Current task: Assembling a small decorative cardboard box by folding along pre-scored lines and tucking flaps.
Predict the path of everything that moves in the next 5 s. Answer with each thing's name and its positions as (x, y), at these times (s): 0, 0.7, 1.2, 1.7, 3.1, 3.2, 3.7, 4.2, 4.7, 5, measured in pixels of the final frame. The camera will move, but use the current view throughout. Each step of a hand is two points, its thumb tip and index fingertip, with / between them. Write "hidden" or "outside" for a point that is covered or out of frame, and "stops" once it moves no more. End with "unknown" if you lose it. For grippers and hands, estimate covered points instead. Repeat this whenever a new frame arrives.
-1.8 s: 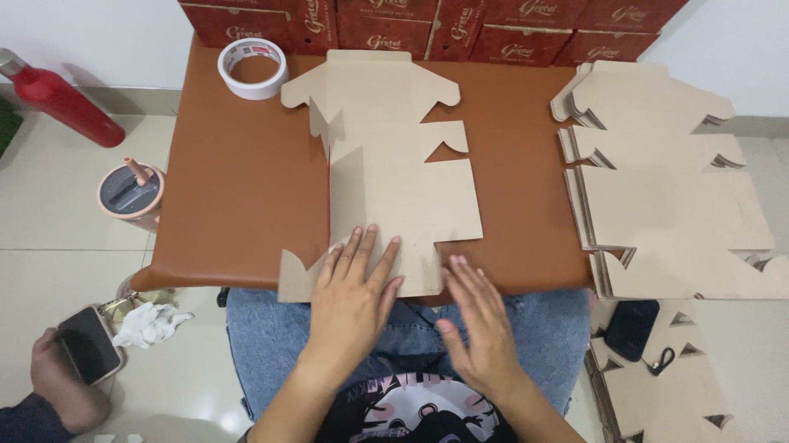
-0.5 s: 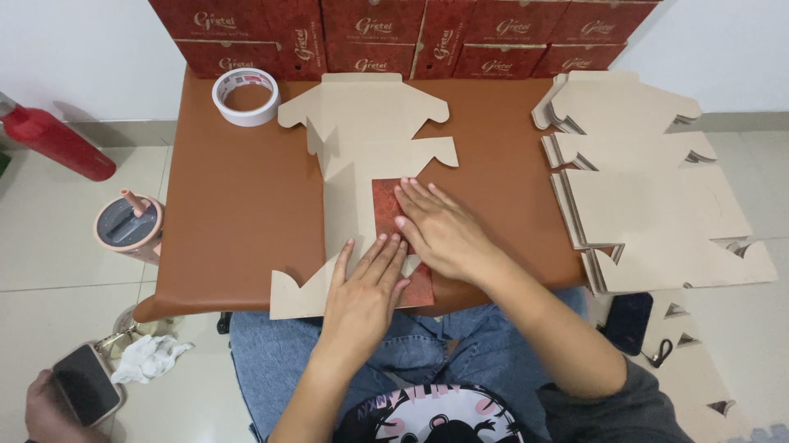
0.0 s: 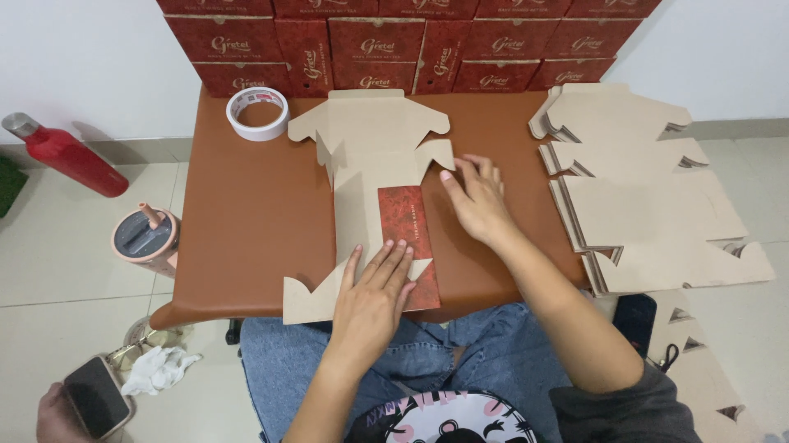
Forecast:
red and tan foldable cardboard box: (376, 212) (375, 214) (384, 211) (450, 219) (424, 205) (424, 205) (431, 203) (411, 203) (392, 211) (389, 205)
left hand: (416, 284)/(412, 251) (414, 282)/(412, 248) (349, 330)/(347, 295) (425, 258)/(430, 203) (450, 272)/(447, 270) (441, 269)/(443, 272) (398, 249)/(404, 259) (440, 282)/(443, 263) (407, 314)/(412, 306) (397, 289)/(399, 276)
right hand: (444, 176)/(454, 165) (384, 198)/(397, 163) (427, 309)/(412, 279) (570, 269)/(565, 235) (545, 248)/(502, 227) (542, 246)/(509, 225) (552, 233)/(555, 233) (507, 271)/(500, 244) (451, 241)/(449, 239) (438, 245)/(436, 239)

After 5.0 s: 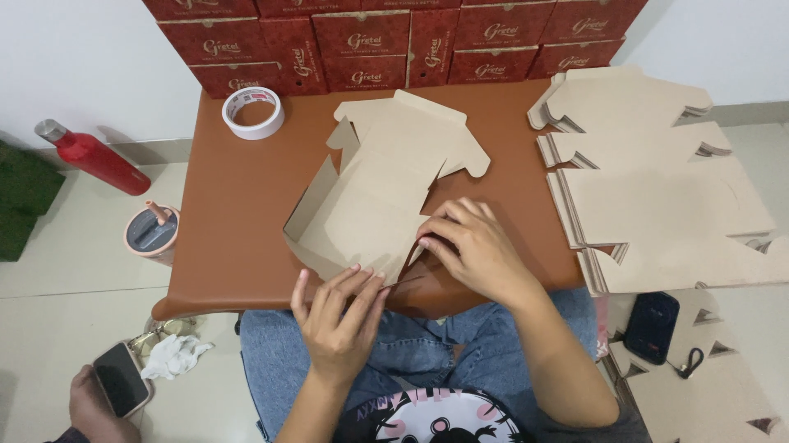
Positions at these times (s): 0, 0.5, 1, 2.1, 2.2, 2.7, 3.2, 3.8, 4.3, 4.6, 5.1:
red and tan foldable cardboard box: (370, 203) (371, 201) (367, 193) (364, 189) (364, 190) (382, 208) (403, 202) (403, 204) (402, 203) (390, 212) (391, 201)
left hand: (379, 289)/(379, 276) (355, 281)/(353, 274) (351, 272)/(352, 263) (363, 256)/(365, 236) (362, 257)/(365, 235) (441, 315)/(457, 289) (378, 264)/(380, 257) (381, 249)/(387, 243) (373, 252)/(389, 239) (305, 227)/(315, 186) (282, 137)/(292, 140)
right hand: (423, 244)/(422, 237) (398, 241)/(397, 233) (413, 242)/(390, 231) (415, 223)/(406, 213) (410, 227)/(399, 219) (490, 193)/(472, 163) (426, 260)/(414, 254) (428, 261)/(414, 254) (426, 280)/(412, 239) (473, 249)/(459, 212) (472, 106)/(465, 96)

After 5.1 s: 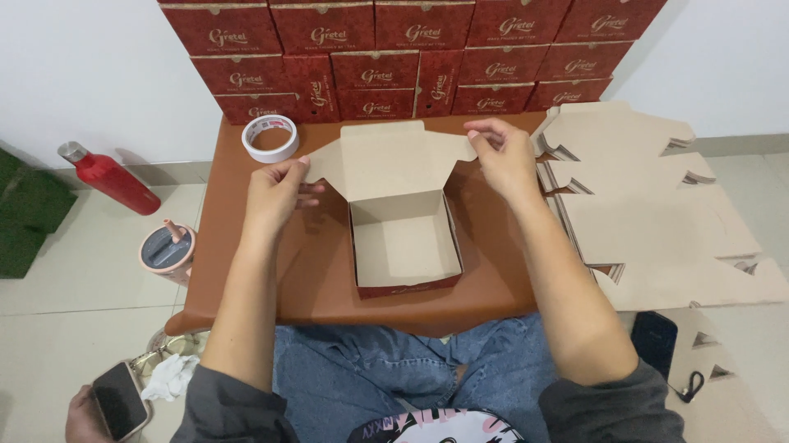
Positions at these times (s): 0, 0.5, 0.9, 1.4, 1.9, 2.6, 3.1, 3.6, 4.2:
red and tan foldable cardboard box: (401, 221) (403, 233) (407, 242) (403, 237) (406, 236) stops
left hand: (303, 162)/(311, 165) (323, 221)/(325, 203) (342, 237)/(331, 206) (349, 251)/(332, 210) (352, 249)/(362, 217) (378, 285)/(380, 251) (383, 286)/(391, 274) (383, 288)/(390, 280) (389, 287)/(389, 280)
right hand: (475, 138)/(469, 128) (486, 214)/(476, 193) (469, 242)/(472, 208) (464, 253)/(459, 212) (466, 250)/(451, 215) (453, 268)/(440, 245) (461, 268)/(444, 254) stops

